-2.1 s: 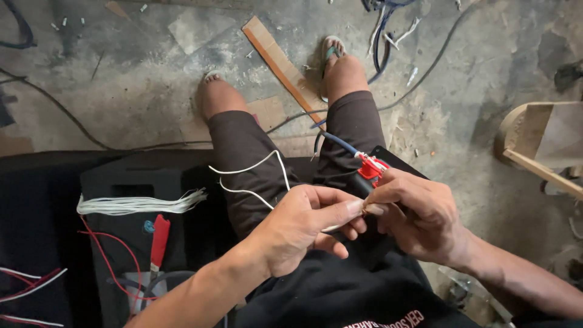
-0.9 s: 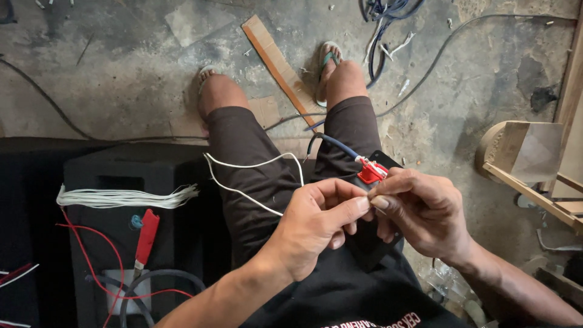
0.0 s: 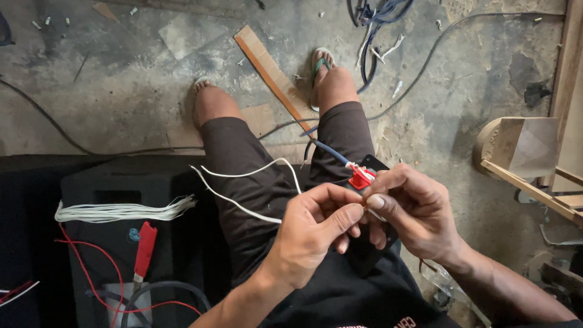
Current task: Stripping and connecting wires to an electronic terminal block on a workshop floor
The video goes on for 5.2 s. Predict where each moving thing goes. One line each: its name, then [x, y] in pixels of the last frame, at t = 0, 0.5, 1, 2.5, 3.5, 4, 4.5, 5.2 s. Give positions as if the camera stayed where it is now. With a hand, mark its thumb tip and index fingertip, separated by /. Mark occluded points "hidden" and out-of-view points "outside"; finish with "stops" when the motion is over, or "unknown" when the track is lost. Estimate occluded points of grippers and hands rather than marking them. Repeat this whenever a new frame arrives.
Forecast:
pair of white wires: [288, 196] [282, 197] [285, 220] [295, 163] [287, 175] [277, 167] [304, 155] [271, 180]
black terminal plate with red clips and blue cable: [372, 196] [375, 194] [398, 199] [392, 165] [362, 168] [361, 176] [360, 179] [351, 183]
left hand: [356, 211]/[360, 205] [359, 210]/[360, 207] [357, 226]/[369, 222] [323, 191]/[323, 193] [318, 200]/[320, 199] [337, 192]/[337, 186] [330, 201]/[330, 168] [322, 227]/[321, 230]
right hand: [375, 202]/[373, 199] [373, 201]/[374, 202] [356, 210]/[367, 218] [358, 197]/[359, 194] [335, 211]/[336, 211] [338, 190]/[343, 193] [346, 187]/[349, 189] [337, 234]/[342, 229]

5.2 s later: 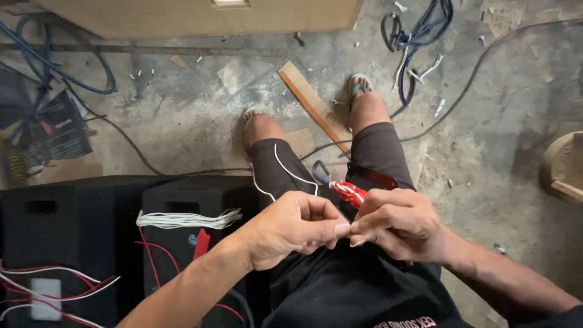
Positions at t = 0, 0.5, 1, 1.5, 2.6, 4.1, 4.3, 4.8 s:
pair of white wires: [296, 187] [290, 196] [293, 194] [292, 192] [305, 205] [288, 203] [289, 199] [285, 191]
black terminal plate with red clips and blue cable: [366, 190] [370, 190] [374, 208] [380, 211] [403, 194] [410, 186] stops
left hand: [342, 230]/[342, 233] [350, 220]/[345, 217] [341, 214]/[343, 216] [357, 211]/[353, 211] [367, 219]/[365, 232] [350, 205]/[363, 213] [349, 202]/[360, 204] [345, 192]/[354, 190]
right hand: [354, 236]/[359, 231] [352, 218]/[363, 223] [351, 208]/[356, 216] [366, 205]/[364, 206] [374, 219]/[383, 225] [377, 226]/[367, 214] [381, 217]/[378, 220] [376, 216]/[368, 198]

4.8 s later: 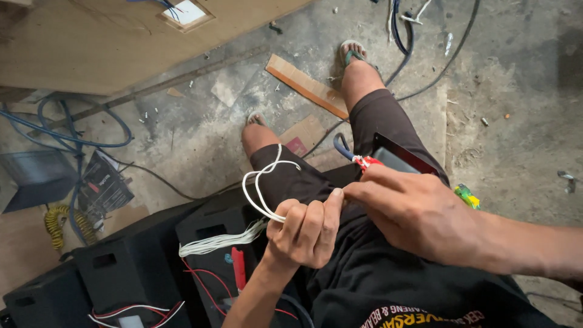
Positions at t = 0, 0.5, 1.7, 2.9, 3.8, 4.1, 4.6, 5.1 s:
pair of white wires: [265, 210] [275, 199] [324, 197] [353, 231] [351, 241] [350, 239] stops
black terminal plate with red clips and blue cable: [394, 164] [400, 159] [392, 165] [393, 174] [398, 183] [398, 178] stops
left hand: [328, 191]/[335, 188] [322, 188]/[341, 180] [361, 226]/[362, 232] [424, 257]/[431, 270] [439, 249]/[442, 257] [446, 250]/[436, 250] [437, 250]/[435, 231] [442, 245]/[446, 255]
right hand: [365, 208]/[349, 194] [368, 201]/[354, 186] [389, 231]/[367, 223] [446, 234]/[423, 222] [467, 230]/[457, 222] [464, 223]/[463, 217] [465, 218]/[457, 210] [461, 222]/[453, 216]

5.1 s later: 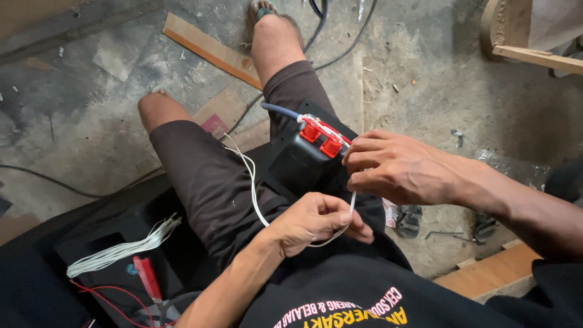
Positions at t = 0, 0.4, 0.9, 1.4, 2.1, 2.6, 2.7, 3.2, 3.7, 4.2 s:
pair of white wires: [264, 221] [264, 222] [268, 224] [270, 226] [256, 202] [263, 177] [270, 196] [268, 212] [272, 207] [323, 208]
black terminal plate with red clips and blue cable: [306, 152] [306, 150] [306, 153] [308, 153] [310, 147] [311, 134] [313, 149] [316, 150] [317, 149] [323, 150]
left hand: [350, 217]/[355, 226] [361, 225]/[351, 224] [352, 212]/[352, 220] [351, 208]/[355, 216] [344, 199]/[346, 200] [215, 119]/[216, 123] [352, 193]/[345, 194] [351, 226]/[339, 190] [332, 217]/[333, 213] [335, 194]/[313, 143]
right hand: [365, 193]/[358, 188] [369, 195]/[361, 191] [371, 190]/[360, 184] [371, 193]/[366, 186] [357, 182]/[357, 176] [362, 159]/[354, 149] [368, 177]/[361, 166] [375, 181]/[365, 175] [369, 211]/[337, 187] [393, 215]/[386, 211]

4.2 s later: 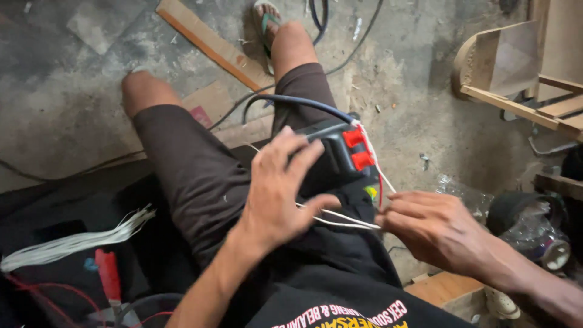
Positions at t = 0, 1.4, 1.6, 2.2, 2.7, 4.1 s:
pair of white wires: [319, 215] [303, 180] [260, 169] [293, 175] [300, 174] [309, 181]
black terminal plate with red clips and blue cable: [328, 157] [327, 146] [326, 146] [328, 144] [332, 140] [338, 141]
left hand: [336, 202]/[321, 149] [336, 187]/[326, 140] [339, 192]/[325, 139] [319, 168]/[328, 142] [323, 171]/[330, 145] [324, 169]/[333, 149]
right hand: [388, 226]/[383, 222] [352, 194]/[355, 192] [360, 200]/[351, 172] [351, 185]/[342, 177] [366, 172]/[362, 173] [365, 184]/[363, 186]

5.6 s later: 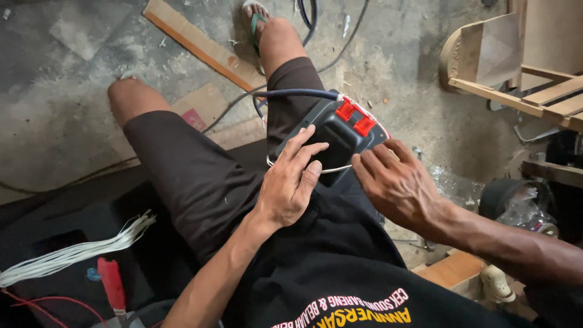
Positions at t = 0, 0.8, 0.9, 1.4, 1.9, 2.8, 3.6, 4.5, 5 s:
left hand: [318, 165]/[327, 147] [320, 168]/[329, 150] [321, 168]/[330, 150] [320, 166]/[330, 149] [325, 170]/[331, 148] [339, 182]/[333, 152] [337, 178]/[333, 169] stops
right hand: [364, 162]/[359, 163] [370, 167]/[370, 176] [367, 168]/[370, 177] [367, 168]/[367, 172] [361, 170]/[364, 172] [362, 166]/[358, 165] [360, 162]/[364, 166] [396, 166]/[393, 133] [365, 162]/[362, 163]

